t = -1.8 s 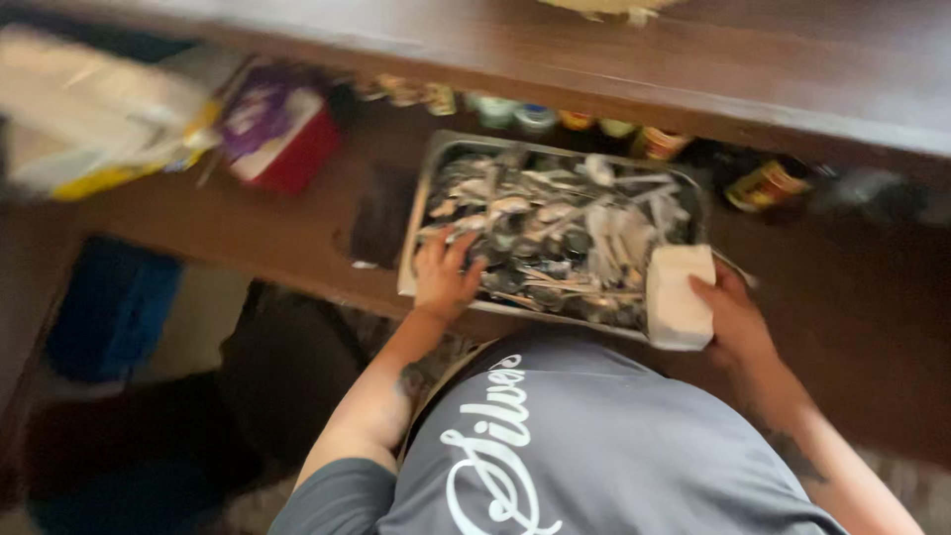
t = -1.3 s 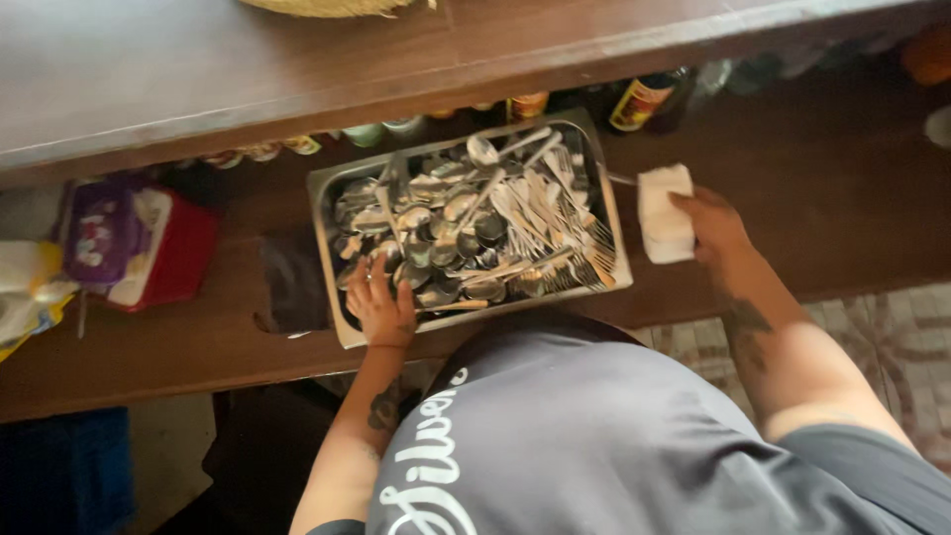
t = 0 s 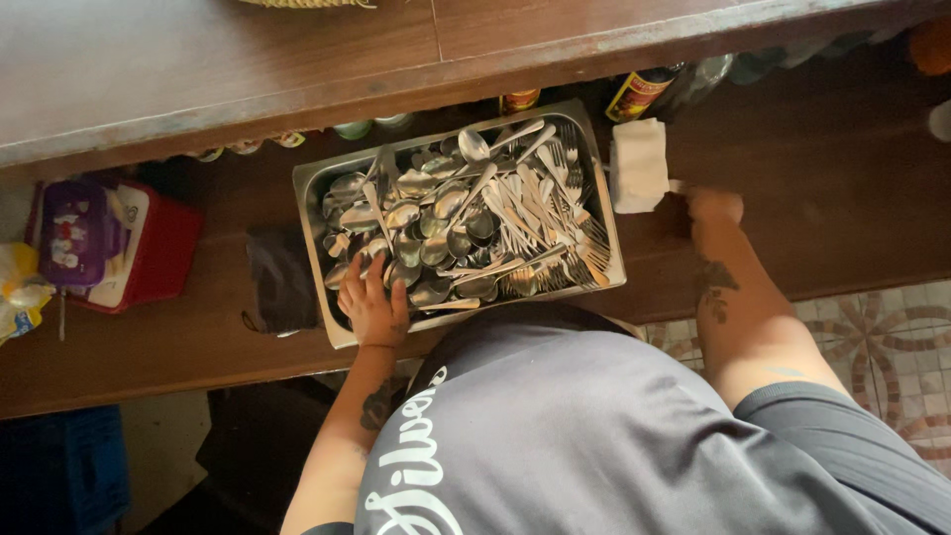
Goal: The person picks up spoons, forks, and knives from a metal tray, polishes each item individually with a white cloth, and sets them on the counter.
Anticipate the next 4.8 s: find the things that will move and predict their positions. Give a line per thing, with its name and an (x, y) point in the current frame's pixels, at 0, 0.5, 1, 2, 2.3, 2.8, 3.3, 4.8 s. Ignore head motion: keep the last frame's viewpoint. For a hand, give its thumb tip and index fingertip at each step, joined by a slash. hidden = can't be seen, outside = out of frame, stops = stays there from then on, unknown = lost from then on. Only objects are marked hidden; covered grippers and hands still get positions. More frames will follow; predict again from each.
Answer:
few white paper napkins: hidden hidden hidden hidden hidden (643, 184) (520, 246) (484, 242)
metal fork: (678, 186) (758, 184) (670, 164) hidden hidden hidden hidden hidden
left hand: (401, 280)/(380, 255) (402, 279)/(385, 256) (403, 280)/(387, 258) (410, 283)/(395, 261) (412, 285)/(393, 258) (487, 283)/(483, 254) (529, 268)/(529, 241) (486, 253)/(472, 217)
right hand: (686, 187)/(704, 202) (826, 149)/(837, 138) (660, 161)/(676, 163) (642, 195)/(671, 178) (651, 190)/(673, 179) (646, 189)/(659, 184) (568, 233)/(570, 222) (537, 185)/(539, 183)

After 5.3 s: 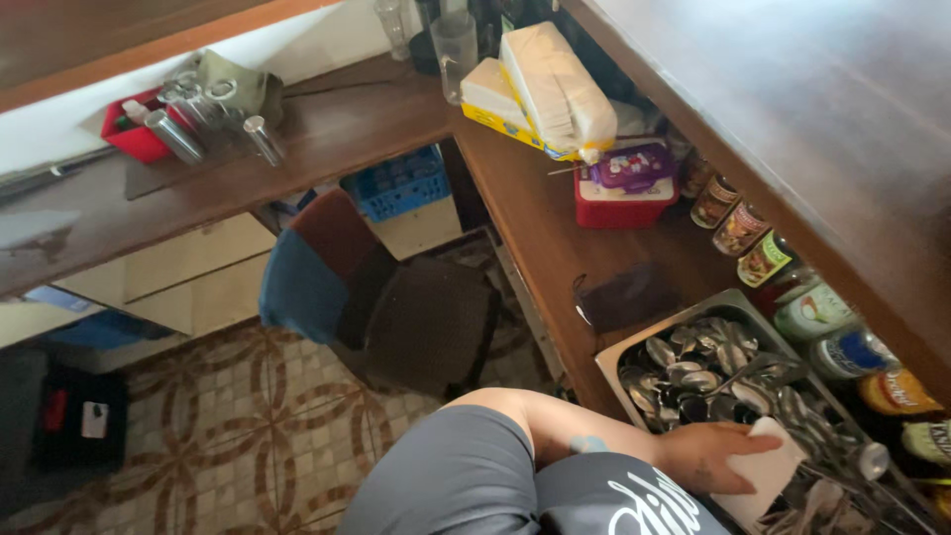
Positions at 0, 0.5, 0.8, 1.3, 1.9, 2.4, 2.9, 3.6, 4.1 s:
few white paper napkins: (764, 471) (798, 482) (827, 493) (821, 499) (833, 498) (794, 490) (813, 383) (833, 454) (807, 462)
folded bunch of white paper napkins: hidden hidden hidden hidden hidden (822, 526) (823, 503) (771, 522) (768, 511)
left hand: (749, 489)/(780, 440) (769, 509)/(813, 467) (799, 490)/(819, 448) (801, 491)/(834, 459) (817, 498)/(849, 463) (810, 481)/(825, 494) (787, 371)/(810, 345) (809, 429)/(836, 420) (764, 450)/(783, 462)
right hand: (813, 460)/(805, 451) (803, 475)/(800, 458) (828, 497)/(839, 482) (834, 513)/(850, 490) (856, 511)/(868, 488) (843, 516)/(857, 498) (845, 511)/(841, 486) (792, 505)/(775, 483) (791, 492)/(770, 473)

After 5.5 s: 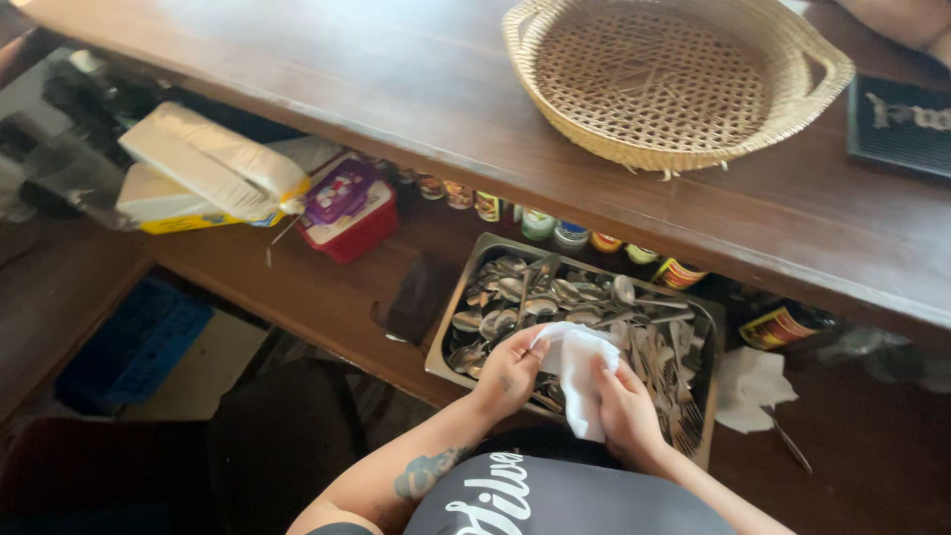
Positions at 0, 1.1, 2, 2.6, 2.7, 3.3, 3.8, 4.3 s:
few white paper napkins: (565, 345) (581, 327) (590, 332) (588, 338) (591, 335) (629, 338) (582, 347) (593, 337)
folded bunch of white paper napkins: (587, 386) (606, 364) (609, 377) (606, 383) (606, 382) (609, 386) (605, 386) (600, 386)
left hand: (548, 344)/(566, 333) (564, 319)/(590, 321) (574, 358)/(586, 292) (596, 347)/(598, 307) (595, 346)/(600, 310) (599, 367)/(603, 313) (585, 339)/(600, 320) (581, 343)/(600, 335)
right hand: (598, 361)/(580, 359) (605, 355)/(605, 330) (609, 361)/(610, 331) (601, 366)/(605, 338) (602, 364)/(607, 335) (596, 366)/(626, 351) (611, 357)/(615, 345) (608, 350)/(609, 341)

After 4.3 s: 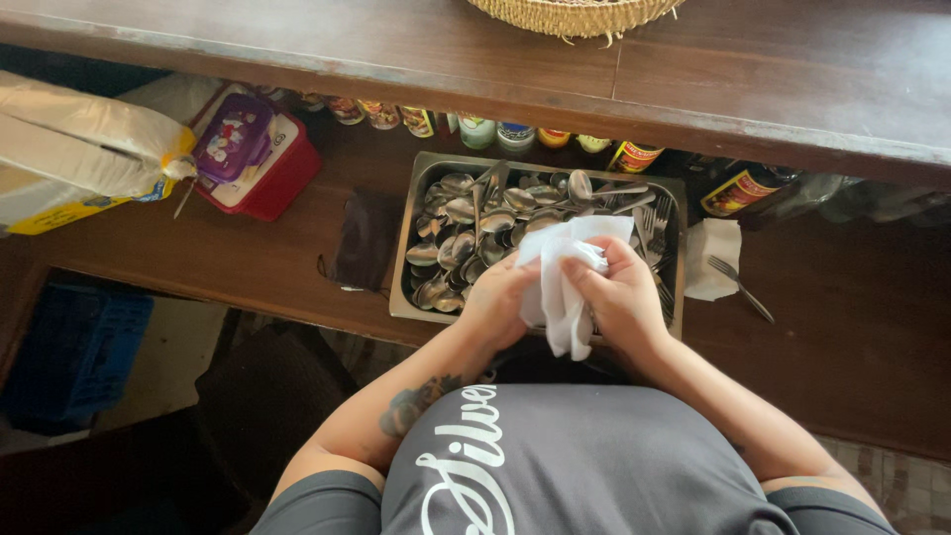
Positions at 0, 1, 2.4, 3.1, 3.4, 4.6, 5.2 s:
few white paper napkins: (553, 250) (537, 263) (550, 230) (554, 237) (554, 233) (564, 239) (568, 245)
folded bunch of white paper napkins: (566, 299) (633, 280) (574, 288) (585, 291) (585, 292) (581, 300) (578, 298)
left hand: (541, 258)/(560, 246) (500, 232)/(524, 227) (532, 272)/(558, 241) (546, 277)/(566, 240) (548, 275)/(565, 238) (552, 265)/(568, 237) (550, 265)/(560, 221)
right hand: (569, 260)/(569, 250) (626, 242)/(632, 225) (577, 262)/(577, 237) (578, 263)/(580, 239) (578, 262)/(580, 242) (575, 270)/(581, 250) (575, 272)/(581, 244)

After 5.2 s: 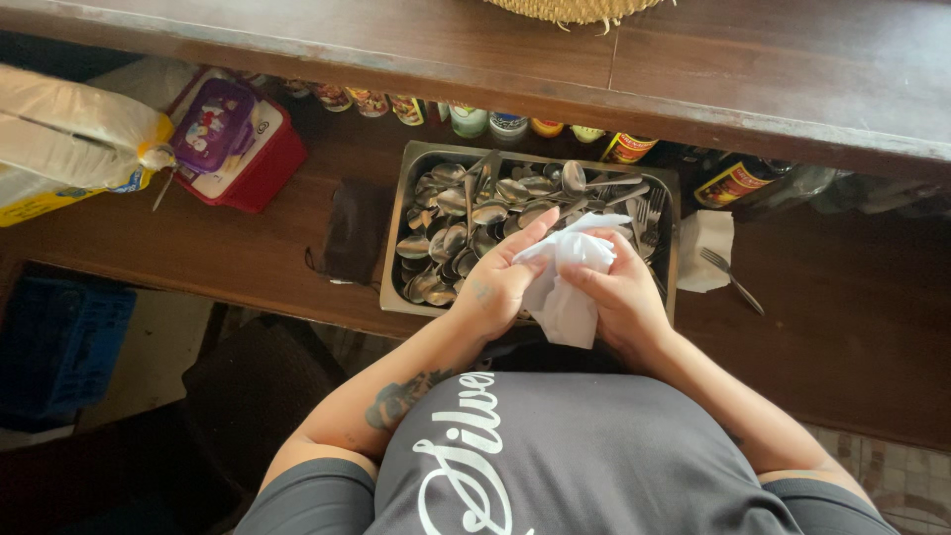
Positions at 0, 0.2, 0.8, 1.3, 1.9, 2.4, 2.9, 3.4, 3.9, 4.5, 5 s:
few white paper napkins: (562, 239) (561, 243) (554, 239) (556, 230) (548, 237) (541, 238) (500, 245) (446, 256) (428, 279) (366, 357) (414, 314)
folded bunch of white paper napkins: (572, 293) (572, 295) (574, 295) (573, 297) (565, 300) (562, 295) (549, 285) (483, 300) (476, 287) (508, 282) (540, 277)
left hand: (544, 260)/(554, 215) (545, 257)/(555, 214) (536, 246)/(556, 224) (539, 264)/(560, 235) (542, 266)/(556, 246) (537, 264)/(552, 245) (490, 258)/(502, 243) (443, 274)/(451, 254) (419, 277)/(427, 261) (337, 343)/(328, 319) (393, 294)/(407, 263)
right hand: (570, 266)/(575, 239) (570, 267)/(573, 243) (569, 256)/(568, 238) (567, 256)/(567, 246) (560, 261)/(568, 251) (559, 262)/(564, 250) (547, 252)/(548, 235) (460, 267)/(475, 215) (462, 268)/(463, 230) (499, 267)/(502, 231) (534, 259)/(534, 234)

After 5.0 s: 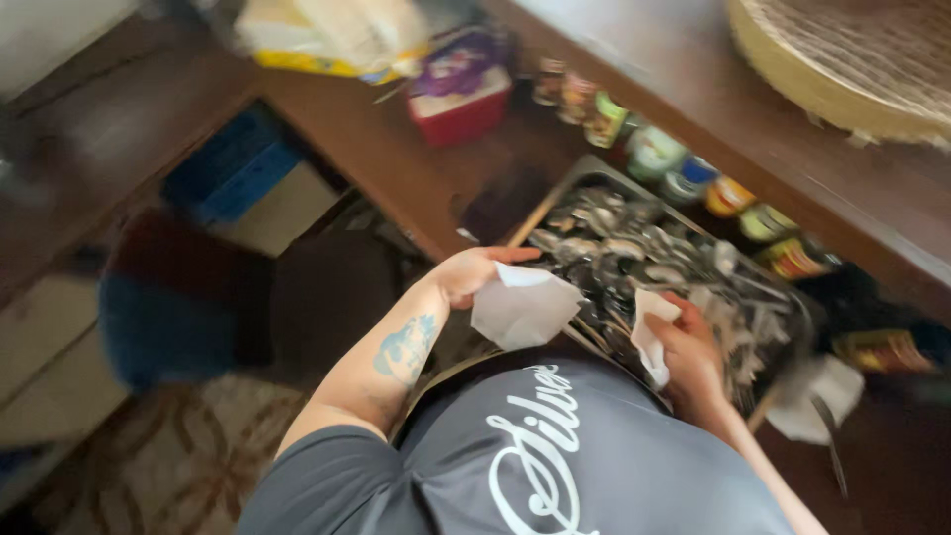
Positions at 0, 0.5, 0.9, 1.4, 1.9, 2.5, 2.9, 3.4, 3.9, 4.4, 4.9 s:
few white paper napkins: (523, 306) (558, 286) (559, 291) (562, 293) (558, 295) (560, 298) (562, 298) stops
folded bunch of white paper napkins: (649, 334) (791, 408) (875, 437) (819, 374) (819, 378) (819, 378) hidden hidden hidden hidden hidden
metal fork: (832, 443) (832, 443) (832, 443) hidden hidden (827, 395) (846, 430) stops
round metal spoon: hidden hidden hidden hidden hidden hidden hidden (661, 291) (785, 335) (826, 350) (831, 337)
left hand: (518, 280)/(538, 260) (546, 280)/(560, 267) (552, 279)/(561, 261) (551, 285)/(563, 263) (544, 285)/(559, 262) (540, 284)/(557, 262) (542, 285)/(558, 262) (541, 288)/(558, 264) (547, 287)/(567, 263) stops
right hand: (654, 315)/(662, 293) (819, 389)/(833, 388) (889, 446)/(920, 430) (821, 375)/(894, 389) (830, 382)/(914, 408) (837, 388)/(876, 397) (750, 329)/(761, 313) (666, 297)/(672, 291) (786, 337)/(787, 332) (763, 363)/(776, 368) (772, 360)/(781, 359)

